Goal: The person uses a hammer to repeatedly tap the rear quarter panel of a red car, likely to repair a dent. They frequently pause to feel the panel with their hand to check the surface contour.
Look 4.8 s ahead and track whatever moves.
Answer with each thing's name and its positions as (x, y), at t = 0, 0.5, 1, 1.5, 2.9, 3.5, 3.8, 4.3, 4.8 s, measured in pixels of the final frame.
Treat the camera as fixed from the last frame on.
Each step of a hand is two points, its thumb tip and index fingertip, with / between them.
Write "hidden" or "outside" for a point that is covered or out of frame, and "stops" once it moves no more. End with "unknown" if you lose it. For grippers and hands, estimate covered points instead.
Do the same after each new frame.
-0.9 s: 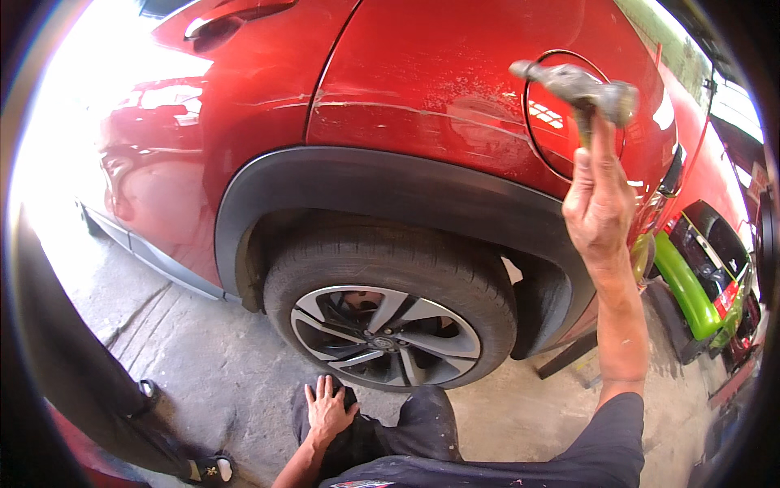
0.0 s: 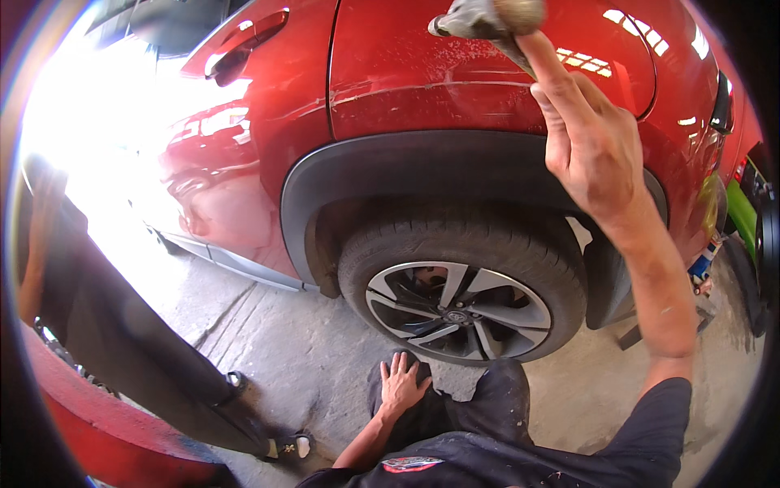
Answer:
ball-peen hammer with wooden handle: (502, 29) (446, 381) (442, 394) (441, 394) (444, 391) (443, 391) (443, 391) (443, 394) (449, 389)
left hand: (429, 380)/(416, 362) (374, 235)/(350, 210) outside (535, 81)/(434, 12) (427, 157)/(354, 137) (345, 135)/(294, 134) (383, 154)/(311, 133) (542, 210)/(478, 109) (399, 67)/(323, 46)
right hand: (548, 94)/(520, 31) (452, 395)/(448, 376) (445, 406)/(440, 400) (445, 406)/(438, 396) (444, 402)/(439, 394) (444, 404)/(438, 394) (445, 403)/(439, 394) (444, 403)/(441, 397) (450, 399)/(448, 394)

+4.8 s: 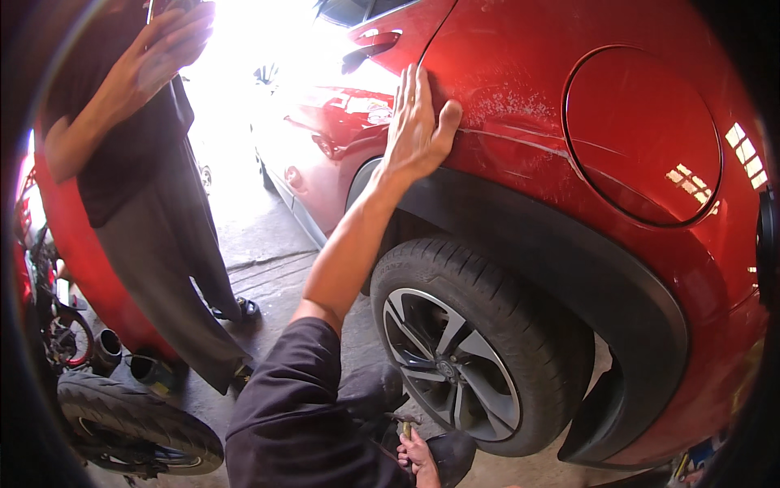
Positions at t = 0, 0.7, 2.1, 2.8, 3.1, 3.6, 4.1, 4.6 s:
ball-peen hammer with wooden handle: (406, 427) (412, 413) (470, 68) (454, 91) (454, 77) (441, 87) (461, 79) (472, 71)
left hand: (463, 108)/(419, 72) (471, 192)/(422, 116) (492, 219)/(459, 142) (491, 219)/(458, 141) unknown
right hand: (399, 436)/(402, 430) (408, 426)/(417, 410) (538, 128)/(444, 66) (518, 122)/(448, 72) (513, 121)/(446, 72) (504, 119)/(437, 74) (514, 124)/(448, 75) (520, 123)/(453, 75)

